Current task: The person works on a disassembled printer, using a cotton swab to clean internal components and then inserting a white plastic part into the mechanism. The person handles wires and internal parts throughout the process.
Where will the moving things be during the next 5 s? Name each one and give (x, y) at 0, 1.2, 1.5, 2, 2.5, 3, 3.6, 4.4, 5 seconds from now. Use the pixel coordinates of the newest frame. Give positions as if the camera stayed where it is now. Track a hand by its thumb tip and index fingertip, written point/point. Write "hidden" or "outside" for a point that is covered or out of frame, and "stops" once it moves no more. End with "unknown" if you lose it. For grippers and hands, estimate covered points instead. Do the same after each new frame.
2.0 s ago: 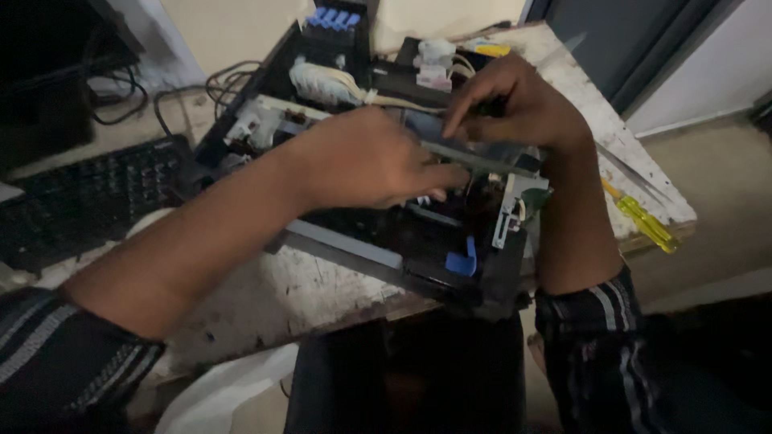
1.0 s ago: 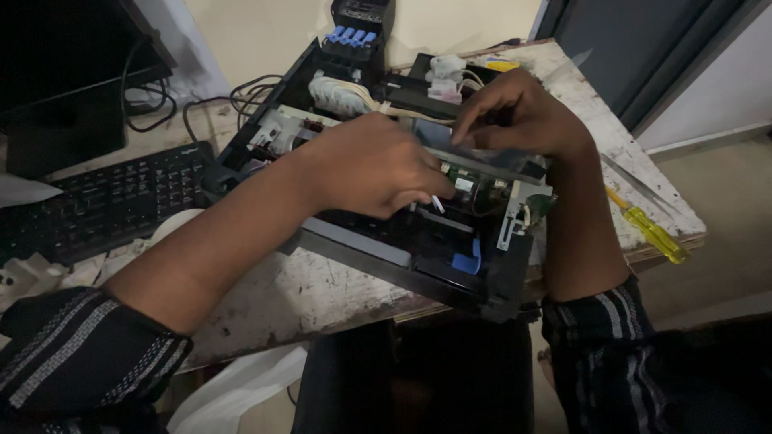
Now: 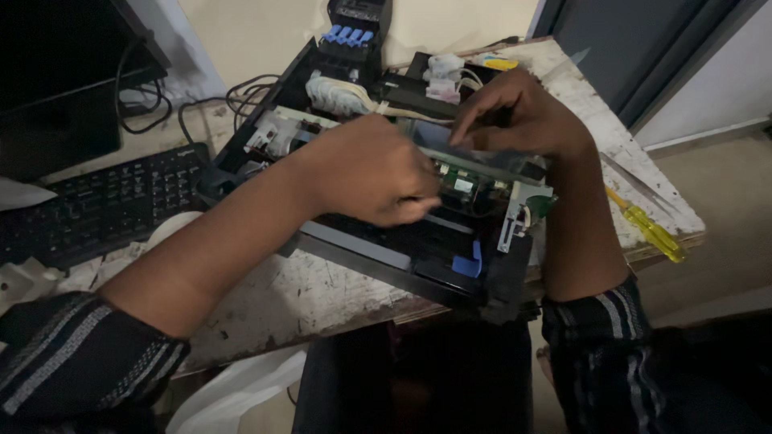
white flat ribbon cable: hidden (428, 195) (427, 193) (425, 194) (415, 203) (411, 200) (420, 201) (446, 191) (441, 189)
left hand: (433, 200)/(401, 197) (414, 204)/(413, 190) (418, 201)/(418, 186) (417, 206)/(413, 185) (416, 188)/(413, 188) (410, 192)/(407, 187) (402, 196)/(415, 188) (397, 198)/(411, 197) (425, 201)/(402, 189)

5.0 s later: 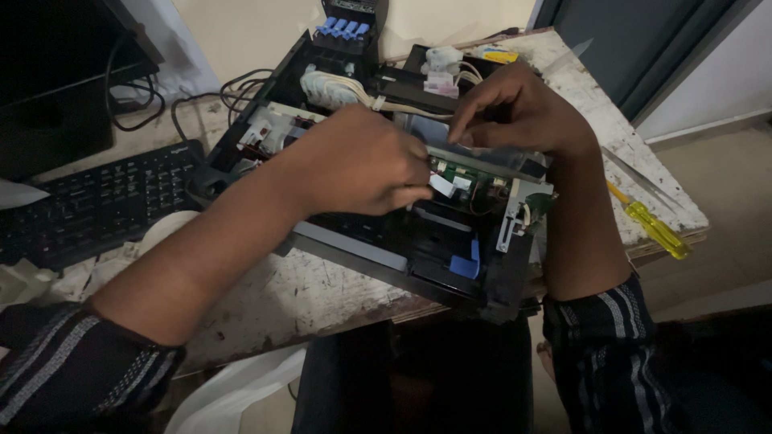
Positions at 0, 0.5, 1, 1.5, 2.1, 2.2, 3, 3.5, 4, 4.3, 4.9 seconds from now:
left hand: (426, 197)/(402, 185) (427, 188)/(426, 171) (422, 193)/(430, 174) (419, 191)/(428, 173) (419, 189)/(428, 175) (417, 190)/(427, 177) (410, 194)/(442, 176) (415, 174)/(429, 167) (418, 187)/(440, 170) (423, 201)/(428, 180) (418, 192)/(429, 180)

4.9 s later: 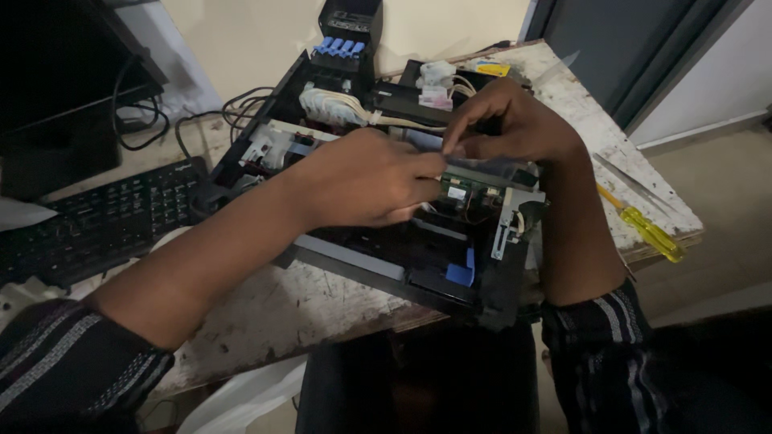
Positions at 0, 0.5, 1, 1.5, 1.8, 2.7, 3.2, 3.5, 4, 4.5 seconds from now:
white flat ribbon cable: (426, 206) (440, 198) (432, 194) (432, 194) (432, 194) (436, 198) (437, 199) (436, 198) (428, 203) (436, 210)
left hand: (413, 205)/(423, 193) (429, 199)/(406, 189) (406, 173)/(417, 158) (394, 182)/(416, 180) (395, 188)/(415, 184) (415, 198)/(405, 192) (416, 198)/(413, 191) (412, 196)/(409, 193) (407, 196)/(412, 195) (398, 209)/(430, 209)

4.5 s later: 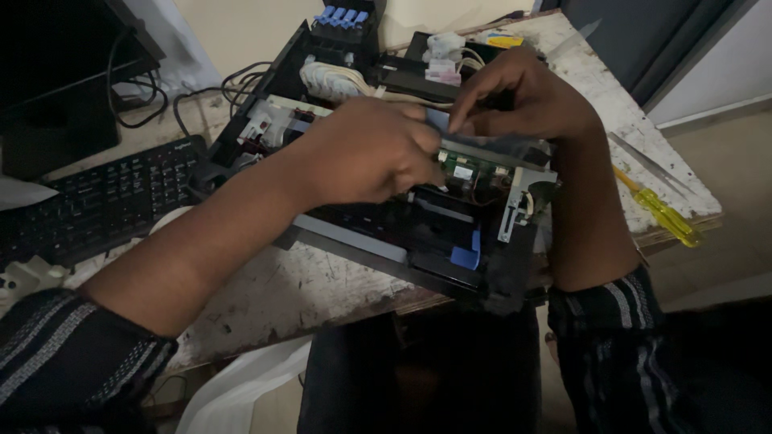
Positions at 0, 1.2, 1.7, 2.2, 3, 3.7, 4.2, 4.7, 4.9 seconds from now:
white flat ribbon cable: (442, 188) hidden hidden hidden (419, 196) (421, 187) (415, 185) (407, 178) (404, 181)
translucent plastic sheet: (452, 129) (480, 142) (456, 128) (453, 127) (451, 129) (449, 130) (449, 130) hidden hidden
left hand: (401, 186)/(435, 186) (421, 178)/(446, 171) (424, 180)/(430, 180) (419, 173)/(449, 171) (415, 185)/(446, 182) (413, 186)/(431, 159) (400, 182)/(430, 144) (387, 176)/(417, 124) (390, 178)/(412, 129)
right hand: (468, 132)/(456, 125) (472, 134)/(459, 128) (469, 132)/(458, 128) (466, 130)/(456, 124) (465, 131)/(454, 126) (463, 132)/(452, 129) (464, 138)/(451, 129) (435, 176)/(426, 158) (439, 178)/(416, 169)

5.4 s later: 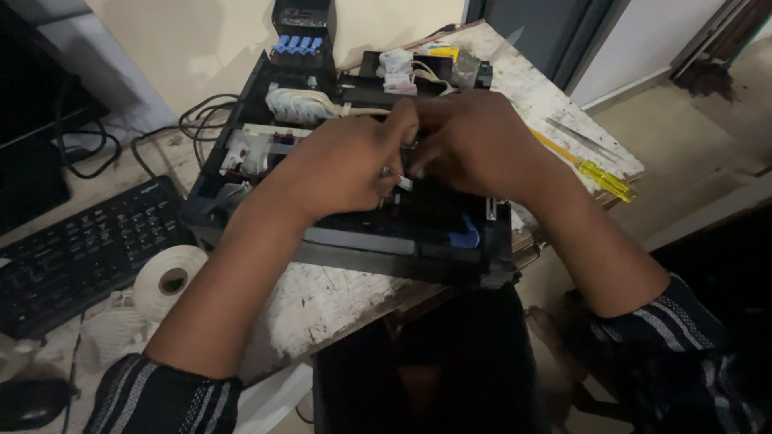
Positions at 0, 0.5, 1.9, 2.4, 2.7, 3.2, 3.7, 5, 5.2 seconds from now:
white flat ribbon cable: (403, 182) (402, 184) (410, 171) (414, 170) (413, 173) (411, 178) (415, 178) hidden hidden
left hand: (390, 182)/(402, 135) (388, 177)/(401, 146) (408, 161)/(407, 129) (402, 180)/(408, 136) (400, 180)/(410, 134) (403, 193)/(412, 141) (398, 186)/(408, 137) (393, 178)/(385, 119) (397, 173)/(386, 118)
right hand: (442, 172)/(416, 168) (422, 116)/(418, 112) (425, 171)/(424, 155) (433, 168)/(424, 153) (428, 168)/(421, 151) (458, 76)/(462, 71) (472, 77)/(477, 65) (442, 98)/(459, 90) (436, 100)/(449, 98)

